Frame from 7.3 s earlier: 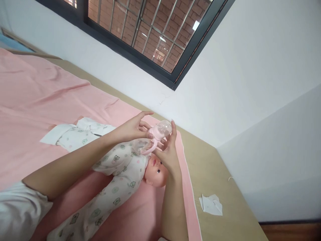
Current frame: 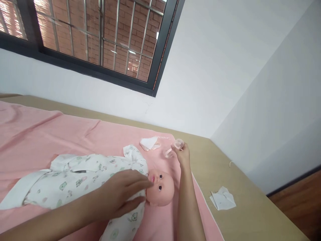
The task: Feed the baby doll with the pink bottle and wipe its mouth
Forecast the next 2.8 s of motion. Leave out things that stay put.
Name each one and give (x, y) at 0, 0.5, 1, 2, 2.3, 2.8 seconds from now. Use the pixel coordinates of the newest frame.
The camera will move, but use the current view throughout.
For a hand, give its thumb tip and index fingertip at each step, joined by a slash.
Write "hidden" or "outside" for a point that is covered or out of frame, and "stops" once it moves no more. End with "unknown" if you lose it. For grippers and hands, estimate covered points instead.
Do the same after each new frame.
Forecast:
pink baby bottle: (170, 152) (136, 157) (131, 161) (133, 164) (128, 156) (112, 137)
clear bottle cap: (179, 144) (152, 148) (142, 156) (145, 159) (163, 147) (174, 157)
left hand: (142, 195)/(153, 186) (133, 163)/(136, 146) (125, 167)/(135, 146) (123, 168)/(137, 150) (125, 159)/(132, 142) (120, 140)/(114, 129)
right hand: (173, 145)/(178, 143) (138, 159)/(148, 141) (125, 169)/(134, 146) (130, 169)/(135, 151) (149, 152)/(157, 137) (174, 157)/(177, 151)

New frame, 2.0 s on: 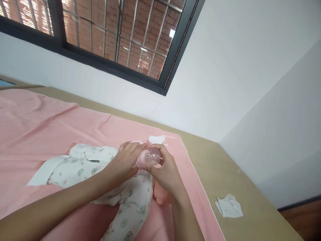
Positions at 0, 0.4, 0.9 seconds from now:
pink baby bottle: (140, 160) (136, 152) (123, 132)
clear bottle cap: (153, 157) (172, 147) (179, 158)
left hand: (134, 163)/(148, 147) (136, 155)/(144, 139) (132, 136)/(127, 124)
right hand: (142, 165)/(147, 148) (163, 150)/(170, 136) (180, 158)/(184, 152)

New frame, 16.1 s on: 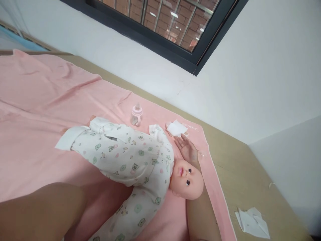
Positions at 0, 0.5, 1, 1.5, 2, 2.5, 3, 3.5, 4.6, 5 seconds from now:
white tissue: (177, 128) (182, 140) (192, 145) (181, 162) (188, 166) (177, 161) (175, 161) (173, 160) (174, 172) (175, 176)
right hand: (188, 139)/(184, 135) (190, 141)/(189, 138) (198, 140)/(201, 136) (188, 164)/(188, 141) (204, 162)/(207, 139) (202, 144)/(203, 129) (185, 143)/(183, 142) stops

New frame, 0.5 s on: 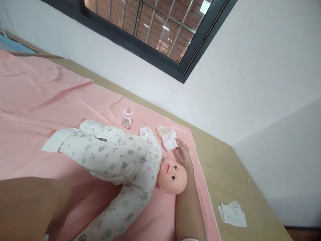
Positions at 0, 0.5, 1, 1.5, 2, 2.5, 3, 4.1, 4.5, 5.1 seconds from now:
white tissue: (170, 141) (177, 143) (165, 157) (169, 158) (161, 156) (162, 159) (160, 158) (161, 168) (161, 171) (167, 164)
right hand: (177, 141)/(176, 138) (181, 139)/(184, 135) (170, 157)/(169, 137) (180, 153)/(183, 135) (183, 141)/(185, 129) (172, 143)/(171, 142) (172, 143)/(171, 143) (170, 145)/(170, 143) stops

